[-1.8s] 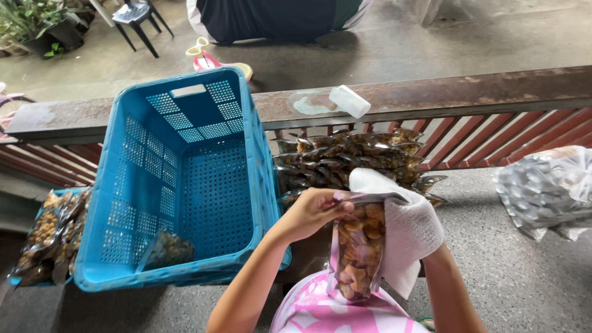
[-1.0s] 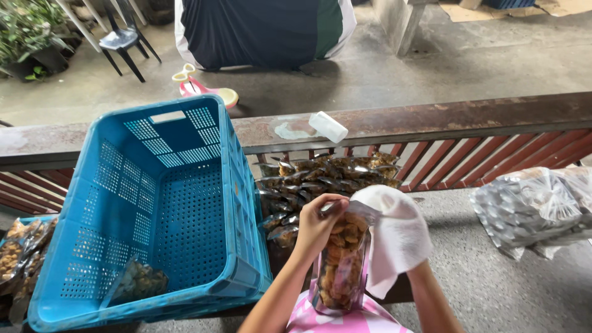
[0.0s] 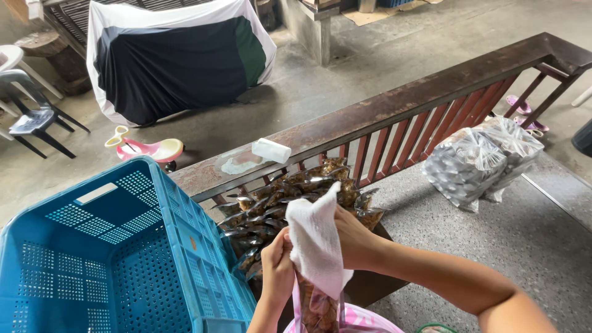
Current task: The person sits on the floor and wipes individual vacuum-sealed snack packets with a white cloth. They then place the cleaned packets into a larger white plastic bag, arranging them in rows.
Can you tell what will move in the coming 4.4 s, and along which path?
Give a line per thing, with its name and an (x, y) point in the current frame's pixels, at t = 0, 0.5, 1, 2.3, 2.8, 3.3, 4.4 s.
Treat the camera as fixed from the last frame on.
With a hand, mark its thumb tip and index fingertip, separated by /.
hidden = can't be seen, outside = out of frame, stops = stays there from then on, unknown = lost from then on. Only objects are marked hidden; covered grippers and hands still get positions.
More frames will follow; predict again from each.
clear and silver snack pouch: (317, 296) (318, 297) (327, 270) (314, 244) (303, 231) (284, 205) (271, 212)
white cloth: (317, 240) (323, 241) (377, 212) (343, 248) (303, 221) (312, 263) (323, 246)
left hand: (290, 240)/(299, 227) (294, 235)/(299, 225) (305, 218)/(306, 219) (283, 208)/(264, 193) (289, 234)/(280, 207) (280, 220)/(256, 191) (231, 213)/(237, 194)
right hand: (308, 252)/(294, 233) (314, 252)/(303, 229) (358, 222)/(354, 201) (324, 229)/(302, 206) (277, 211)/(280, 188) (279, 239)/(277, 217) (298, 249)/(297, 228)

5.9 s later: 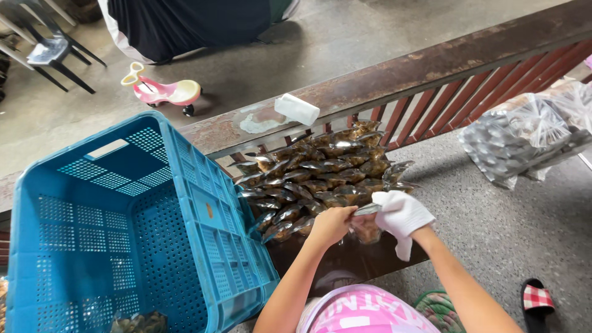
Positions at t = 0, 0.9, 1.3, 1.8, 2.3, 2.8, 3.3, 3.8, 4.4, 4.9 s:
clear and silver snack pouch: (365, 224) (344, 219) (335, 222) (335, 222) (335, 222) (335, 222) hidden hidden hidden hidden
clear and silver snack pouch: (139, 324) (139, 324) (139, 324) (139, 324) outside outside (178, 290) (302, 304) (339, 281) (344, 291)
white cloth: (401, 217) (361, 232) (376, 250) (199, 291) (155, 304) (159, 304) (230, 290) (364, 291) (420, 255) (415, 260)
left hand: (349, 219)/(356, 208) (338, 223)/(335, 215) (314, 239)/(316, 229) (175, 315)/(173, 285) outside/(97, 319) (89, 332)/(82, 316) outside (261, 257)/(271, 240) (336, 237)/(330, 222) (348, 241)/(344, 227)
right hand: (381, 214)/(380, 205) (347, 224)/(350, 226) (359, 249)/(352, 233) (176, 316)/(158, 301) (137, 316)/(132, 310) (131, 300)/(136, 298) (212, 319)/(204, 276) (343, 255)/(340, 253) (393, 249)/(391, 245) (379, 252)/(373, 240)

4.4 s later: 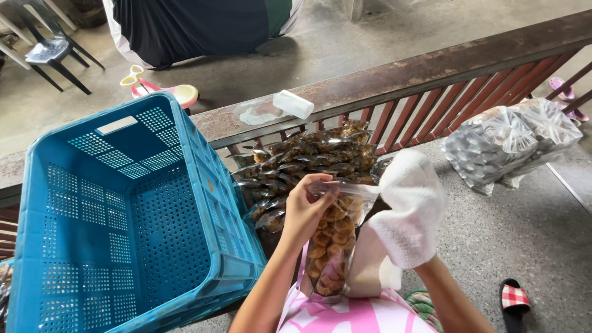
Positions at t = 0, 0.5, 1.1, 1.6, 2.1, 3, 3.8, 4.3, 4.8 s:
clear and silver snack pouch: (335, 239) (340, 243) (350, 246) (353, 247) (349, 244) (353, 230) (352, 232) (347, 214) (340, 193)
white cloth: (405, 213) (400, 208) (389, 190) (408, 190) (405, 190) (416, 183) (402, 183) (403, 216) (370, 198)
left hand: (336, 187)/(330, 178) (346, 191)/(342, 181) (351, 195)/(357, 179) (350, 193)/(356, 180) (345, 190)/(354, 177) (337, 185)/(340, 179) (339, 186)/(342, 182) (314, 162)/(317, 157) (322, 175)/(333, 158)
right hand: (382, 209)/(380, 207) (371, 203)/(366, 194) (366, 202)/(355, 188) (375, 199)/(364, 179) (374, 202)/(364, 176) (388, 193)/(382, 159) (385, 202)/(378, 158) (373, 227)/(371, 180) (351, 193)/(346, 175)

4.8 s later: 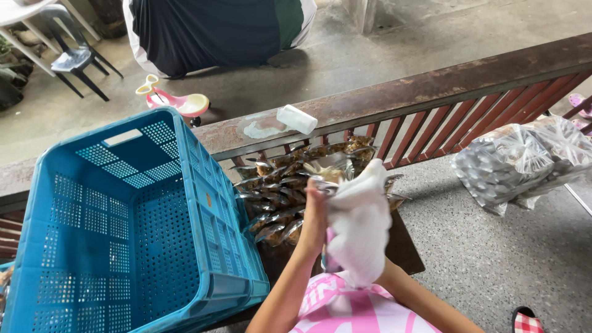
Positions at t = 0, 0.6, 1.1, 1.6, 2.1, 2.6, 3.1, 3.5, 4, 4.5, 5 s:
clear and silver snack pouch: (333, 213) (333, 209) (335, 218) (329, 188) (297, 174) (290, 177) (313, 181) (325, 191) (308, 187) (285, 198) (280, 226)
white cloth: (359, 222) (360, 176) (362, 191) (363, 193) (343, 227) (347, 226) (359, 232) (351, 199) (361, 236) (381, 224) (384, 234)
left hand: (312, 196)/(326, 177) (313, 233)/(334, 185) (322, 231)/(336, 193) (322, 218)/(332, 175) (273, 190)/(291, 175) (264, 182)/(283, 178) (282, 174)/(301, 165) (322, 194)/(318, 172) (277, 172)/(295, 159) (249, 187)/(275, 171) (248, 209)/(277, 197)
right hand: (340, 216)/(335, 197) (330, 187)/(330, 184) (342, 192)/(340, 185) (334, 205)/(338, 186) (312, 210)/(318, 182) (315, 224)/(319, 194) (326, 232)/(320, 210) (323, 200)/(330, 185) (327, 237)/(341, 213) (343, 234)/(346, 225) (368, 243)/(372, 235)

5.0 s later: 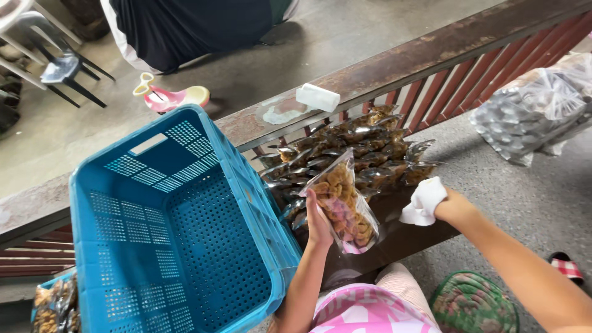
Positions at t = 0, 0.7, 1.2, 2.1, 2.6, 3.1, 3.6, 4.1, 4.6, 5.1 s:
clear and silver snack pouch: (342, 203) (401, 182) (393, 198) (389, 196) (380, 195) (380, 198) (388, 203) stops
white cloth: (425, 202) (420, 219) stops
roll of white plastic bags: (318, 97) (318, 97) (318, 97) (318, 97) (318, 97) (318, 97) (318, 97) (318, 97) (354, 129) (393, 210)
left hand: (308, 191)/(332, 175) (383, 163)/(386, 155) (398, 257)/(390, 260) (383, 258)/(379, 265) (392, 263)/(387, 271) (392, 248)/(394, 244) (361, 206)/(361, 202) (345, 187)/(355, 187) (346, 180)/(346, 172) (399, 212)/(388, 199)
right hand: (420, 211)/(422, 203) (408, 207)/(402, 178) (392, 210)/(394, 193) (382, 206)/(382, 202) (376, 206)/(383, 195) (383, 213)/(390, 196) (382, 193)/(381, 197) (339, 118)/(353, 99) (355, 145)/(368, 135) (396, 221)/(400, 203)

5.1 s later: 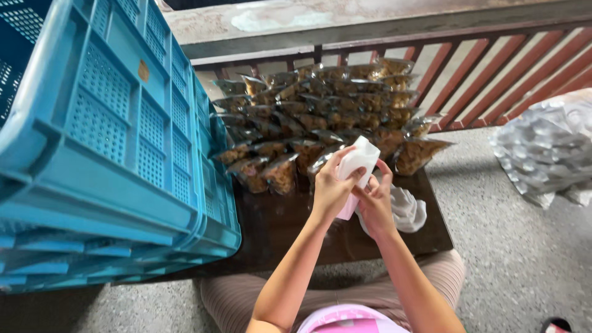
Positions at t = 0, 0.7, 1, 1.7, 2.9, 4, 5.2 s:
roll of white plastic bags: (356, 171) (368, 238) (383, 239) (395, 232) (396, 232) (394, 233) (423, 243)
left hand: (362, 169)/(352, 148) (308, 172)/(315, 158) (259, 162)/(259, 144) (343, 214)/(341, 187) (299, 201)/(297, 175) (358, 231)/(370, 218) (353, 213)/(340, 214)
right hand: (357, 187)/(371, 164) (371, 212)/(360, 206) (383, 211)/(376, 205) (409, 209)/(385, 199) (401, 216)/(388, 202) (398, 220)/(389, 201) (430, 224)/(405, 211)

